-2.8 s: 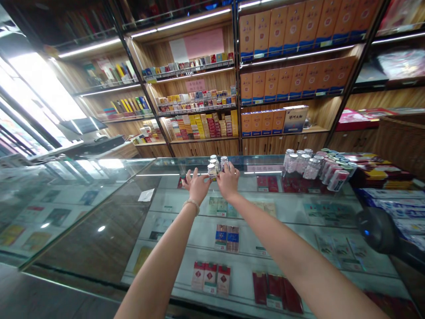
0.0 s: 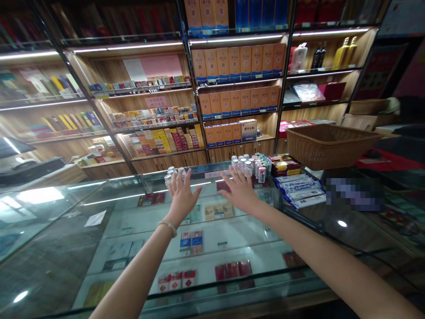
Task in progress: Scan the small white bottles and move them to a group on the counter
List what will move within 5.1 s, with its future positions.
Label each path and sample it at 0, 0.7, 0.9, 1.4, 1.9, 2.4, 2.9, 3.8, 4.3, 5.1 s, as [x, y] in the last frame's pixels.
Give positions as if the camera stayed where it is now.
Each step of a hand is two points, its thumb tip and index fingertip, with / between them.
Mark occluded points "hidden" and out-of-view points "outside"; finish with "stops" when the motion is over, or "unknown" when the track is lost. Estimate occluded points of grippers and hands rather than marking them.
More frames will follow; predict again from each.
left hand: [199, 186]/[190, 171] [230, 196]/[225, 180] [233, 203]/[229, 187] [233, 205]/[229, 189] [234, 205]/[230, 189] [238, 200]/[236, 184] [244, 177]/[238, 166] [250, 168]/[246, 158] [250, 166]/[248, 160] [249, 173]/[247, 166]
right hand: [221, 191]/[222, 175] [251, 197]/[249, 179] [253, 201]/[250, 184] [260, 205]/[258, 183] [267, 208]/[265, 185] [267, 207]/[265, 185] [267, 205]/[266, 184] [268, 202]/[268, 180] [268, 201]/[268, 180] [268, 198]/[269, 179]

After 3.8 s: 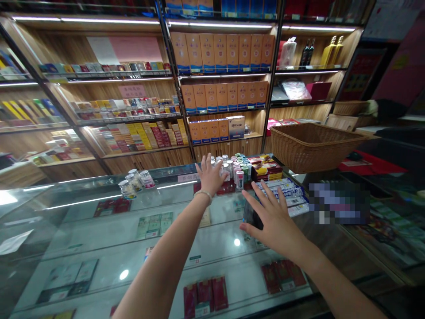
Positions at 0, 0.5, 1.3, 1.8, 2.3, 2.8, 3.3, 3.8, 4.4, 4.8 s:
small white bottle with pink label: [226, 171] [227, 172] [224, 180] [218, 190] [214, 199] stops
left hand: [227, 174]/[223, 162] [228, 172]/[225, 164] [225, 180]/[223, 172] [218, 193]/[216, 184] [213, 203]/[211, 191] [209, 211]/[203, 193] [212, 216]/[206, 201] [212, 217]/[206, 203] [215, 217]/[208, 205] [216, 218]/[207, 209]
right hand: [240, 222]/[242, 193] [239, 222]/[242, 193] [240, 217]/[245, 191] [241, 215]/[245, 191] [236, 219]/[240, 194] [216, 221]/[219, 193] [214, 207]/[212, 188] [215, 208]/[219, 196] [214, 203]/[219, 195] [211, 204]/[218, 196]

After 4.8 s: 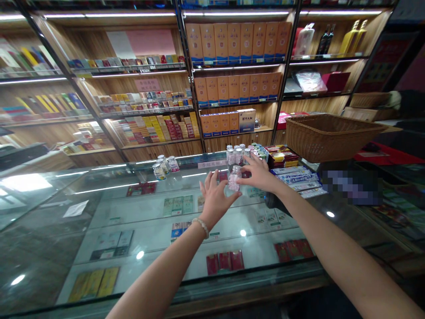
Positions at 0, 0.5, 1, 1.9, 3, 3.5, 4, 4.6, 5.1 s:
left hand: [238, 193]/[229, 187] [237, 192]/[229, 187] [236, 191]/[231, 187] [230, 189]/[224, 183] [226, 189]/[222, 176] [225, 188]/[223, 176] [227, 188]/[225, 177] stops
right hand: [234, 182]/[239, 176] [232, 181]/[239, 178] [236, 181]/[238, 173] [240, 179]/[240, 173] [240, 181]/[238, 175] [240, 182]/[238, 175] [262, 195]/[259, 164] [275, 208]/[281, 190] [281, 209]/[280, 199]

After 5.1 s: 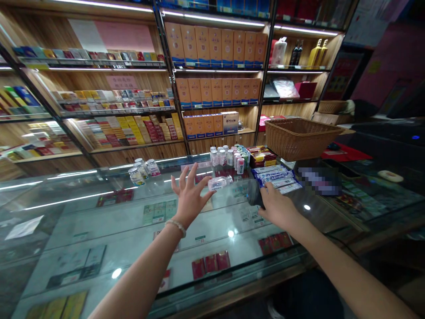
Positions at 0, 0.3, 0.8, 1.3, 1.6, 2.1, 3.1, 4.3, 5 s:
small white bottle with pink label: [220, 183] [220, 182] [212, 178] [210, 177] [211, 177] [211, 177] hidden [215, 179] [215, 180]
black handheld barcode scanner: [258, 195] [257, 194] [247, 185] [225, 215] [225, 219] [226, 219] [249, 199] [248, 189] [245, 189]
left hand: [213, 191]/[210, 180] [213, 191]/[210, 179] [205, 187]/[202, 177] stops
right hand: [262, 206]/[261, 197] [261, 205]/[261, 197] [257, 192]/[258, 186] [244, 222]/[236, 210] [244, 222]/[238, 212] [245, 222]/[244, 217] [261, 206]/[260, 190] [253, 196]/[254, 184] [245, 198]/[255, 184]

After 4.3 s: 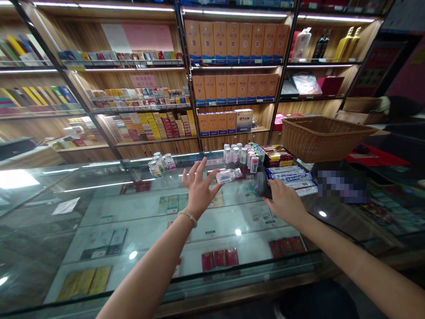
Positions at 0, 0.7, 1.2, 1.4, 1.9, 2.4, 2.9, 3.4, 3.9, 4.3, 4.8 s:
left hand: [221, 183]/[218, 172] [221, 183]/[218, 172] [220, 183]/[218, 172] [220, 183]/[217, 172] [222, 184]/[219, 173] [228, 191]/[222, 177] [229, 192]/[225, 187] [225, 186]/[220, 183] [224, 186]/[217, 183] [226, 187]/[216, 182] [229, 190]/[225, 183]
right hand: [266, 195]/[267, 183] [258, 197]/[269, 183] [245, 184]/[253, 164] [236, 179]/[241, 166] [238, 177]/[240, 170] [236, 174]/[233, 165] [236, 178]/[229, 171] [230, 172]/[232, 170] [224, 180]/[229, 174] [223, 180]/[228, 173] [228, 181]/[228, 172]

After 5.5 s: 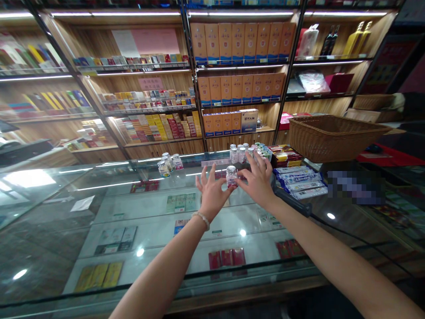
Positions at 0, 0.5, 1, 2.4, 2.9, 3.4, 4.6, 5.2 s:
small white bottle with pink label: [232, 176] [228, 173] [202, 183] [188, 194] [187, 193] [180, 186] [175, 172] [174, 172]
left hand: [234, 186]/[228, 184] [229, 183]/[223, 182] [205, 193]/[200, 192] [189, 205]/[185, 197] [186, 211]/[184, 201] [177, 204]/[178, 193] [172, 186]/[173, 176] [169, 191]/[173, 181]
right hand: [236, 178]/[239, 177] [234, 177]/[234, 173] [218, 187]/[208, 181] [203, 203]/[195, 196] [198, 210]/[194, 197] [191, 201]/[188, 191] [183, 186]/[181, 177] [180, 187]/[179, 179]

